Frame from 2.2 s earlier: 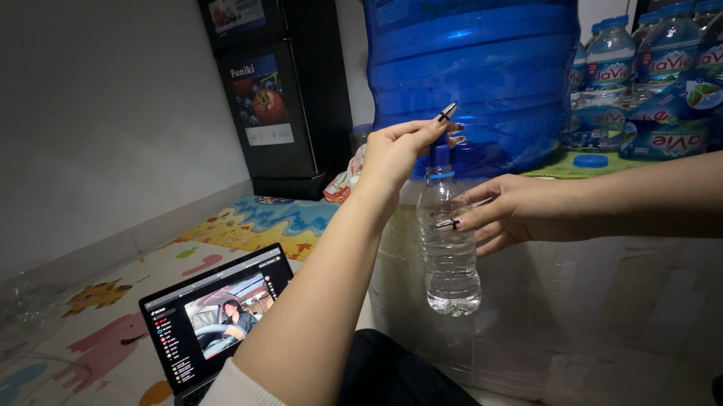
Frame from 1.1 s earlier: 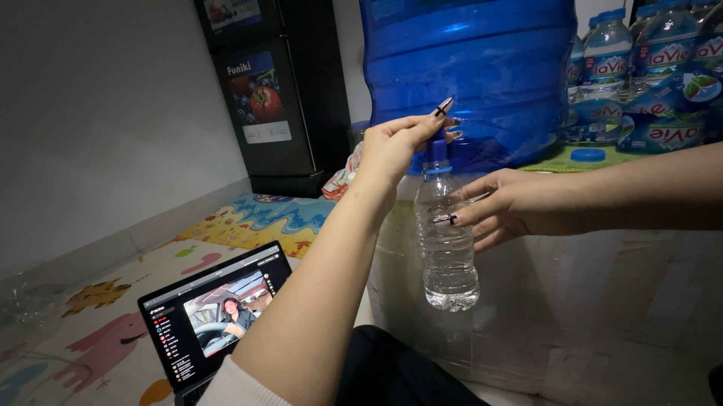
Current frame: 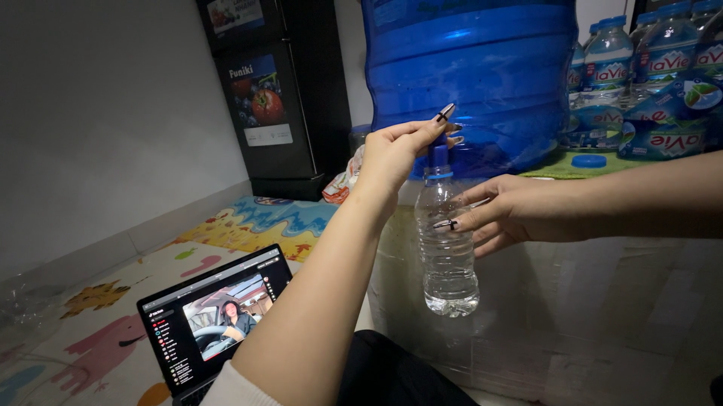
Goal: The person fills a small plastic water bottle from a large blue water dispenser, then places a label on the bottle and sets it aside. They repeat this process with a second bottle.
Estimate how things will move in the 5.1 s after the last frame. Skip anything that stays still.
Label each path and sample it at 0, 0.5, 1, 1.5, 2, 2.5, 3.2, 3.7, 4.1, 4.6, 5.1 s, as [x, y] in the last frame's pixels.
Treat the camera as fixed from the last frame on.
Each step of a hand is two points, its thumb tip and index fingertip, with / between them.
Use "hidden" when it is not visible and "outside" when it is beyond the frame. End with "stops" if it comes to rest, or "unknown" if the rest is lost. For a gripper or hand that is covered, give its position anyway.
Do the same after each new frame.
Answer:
right hand: [443, 228]/[432, 218] [438, 232]/[434, 213] [437, 231]/[437, 208] [438, 232]/[437, 209] [444, 229]/[433, 215] [443, 230]/[432, 218] [440, 231]/[438, 209] [441, 232]/[438, 209] [440, 231]/[443, 206] stops

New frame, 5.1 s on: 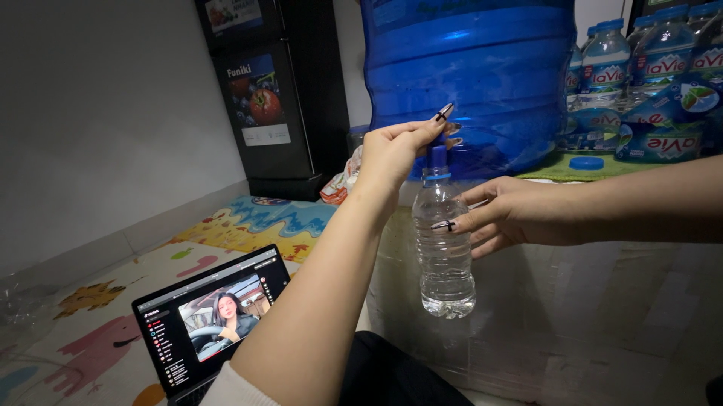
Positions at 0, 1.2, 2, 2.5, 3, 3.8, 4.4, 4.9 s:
clear plastic water bottle: [443, 247] [440, 246] [441, 248] [442, 247] [442, 247] [448, 258] [598, 261] [694, 254]
left hand: [456, 116]/[450, 117] [457, 115]/[449, 118] [455, 117]/[449, 120] [457, 116]/[449, 119] [456, 117]/[449, 121] [408, 105]/[442, 104] [579, 73]/[585, 83] [592, 167]/[598, 150]
right hand: [438, 229]/[444, 205] [436, 226]/[425, 220] [432, 227]/[436, 226] [436, 226]/[435, 224] [437, 226]/[431, 222] [429, 251]/[440, 238] [592, 246]/[571, 219] [710, 245]/[647, 201]

